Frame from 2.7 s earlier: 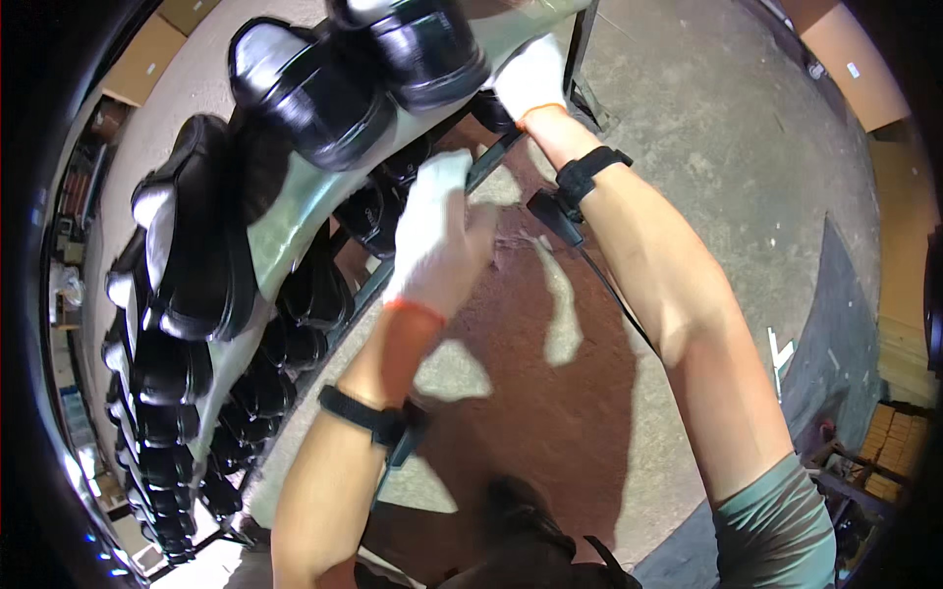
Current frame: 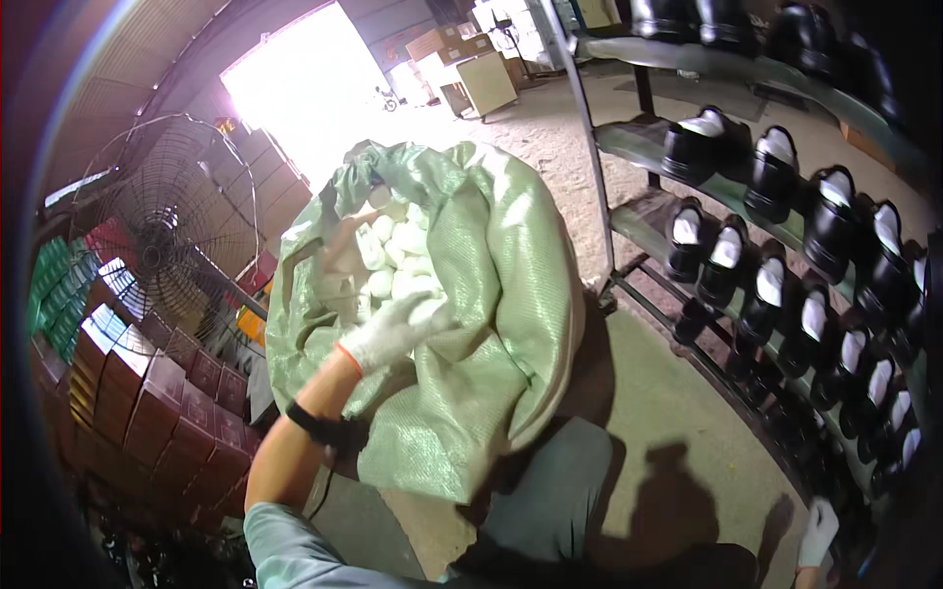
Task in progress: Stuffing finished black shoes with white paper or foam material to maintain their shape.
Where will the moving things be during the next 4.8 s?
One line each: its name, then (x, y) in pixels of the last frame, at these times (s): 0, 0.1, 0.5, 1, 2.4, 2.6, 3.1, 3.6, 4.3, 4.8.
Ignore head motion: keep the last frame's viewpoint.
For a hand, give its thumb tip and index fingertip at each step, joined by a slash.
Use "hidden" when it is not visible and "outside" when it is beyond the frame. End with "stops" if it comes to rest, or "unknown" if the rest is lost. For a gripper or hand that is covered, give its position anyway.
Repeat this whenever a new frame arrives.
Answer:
green woven sack of foam inserts: (427, 309) (443, 317) (482, 309) (488, 299) (485, 309) (474, 313) (493, 326) (498, 331) (480, 319) (506, 283)
left hand: (464, 315)/(462, 285) (504, 357)/(499, 316) (369, 349)/(333, 310) (259, 395)/(269, 386) (314, 388)/(304, 367) (290, 387)/(300, 375) (352, 257)/(338, 228) (322, 252)/(326, 252) (307, 248)/(300, 235) (444, 245)/(455, 217)
right hand: (829, 509)/(831, 499) (801, 477)/(803, 456) (496, 210)/(478, 183) (645, 138)/(641, 147) (577, 238)/(591, 207) (604, 237)/(591, 226) (490, 154)/(475, 138) (496, 153)/(510, 142) (491, 126)/(485, 107) (435, 215)/(445, 194)

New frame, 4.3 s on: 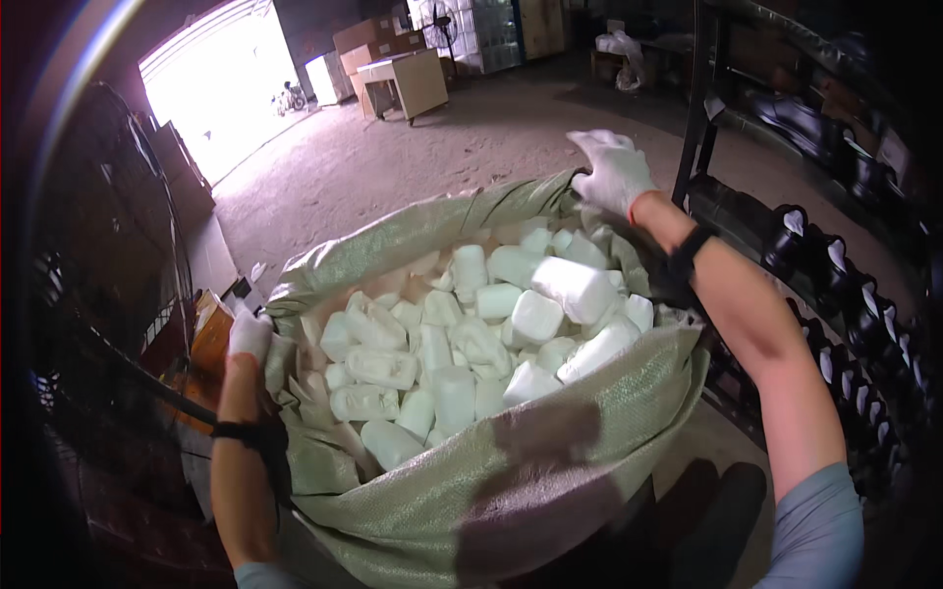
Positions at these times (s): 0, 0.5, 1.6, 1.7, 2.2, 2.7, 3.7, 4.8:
green woven sack of foam inserts: (479, 375) (508, 333) stops
white foam shoe insert: hidden hidden (777, 537) (762, 536) (749, 533) (760, 542) (791, 510) hidden
left hand: (258, 311)/(244, 288) (508, 320)/(509, 275) (772, 542)/(786, 529) (757, 541)/(769, 529) (744, 538)/(756, 526) (755, 547)/(765, 537) (794, 501)/(790, 504) (780, 516)/(771, 521)
right hand: (591, 163)/(581, 134) (540, 293)/(545, 258) (864, 503)/(868, 506) (863, 490)/(870, 491) (849, 488)/(849, 491) (846, 499)/(850, 495) (830, 510)/(841, 499) (845, 463)/(853, 460)

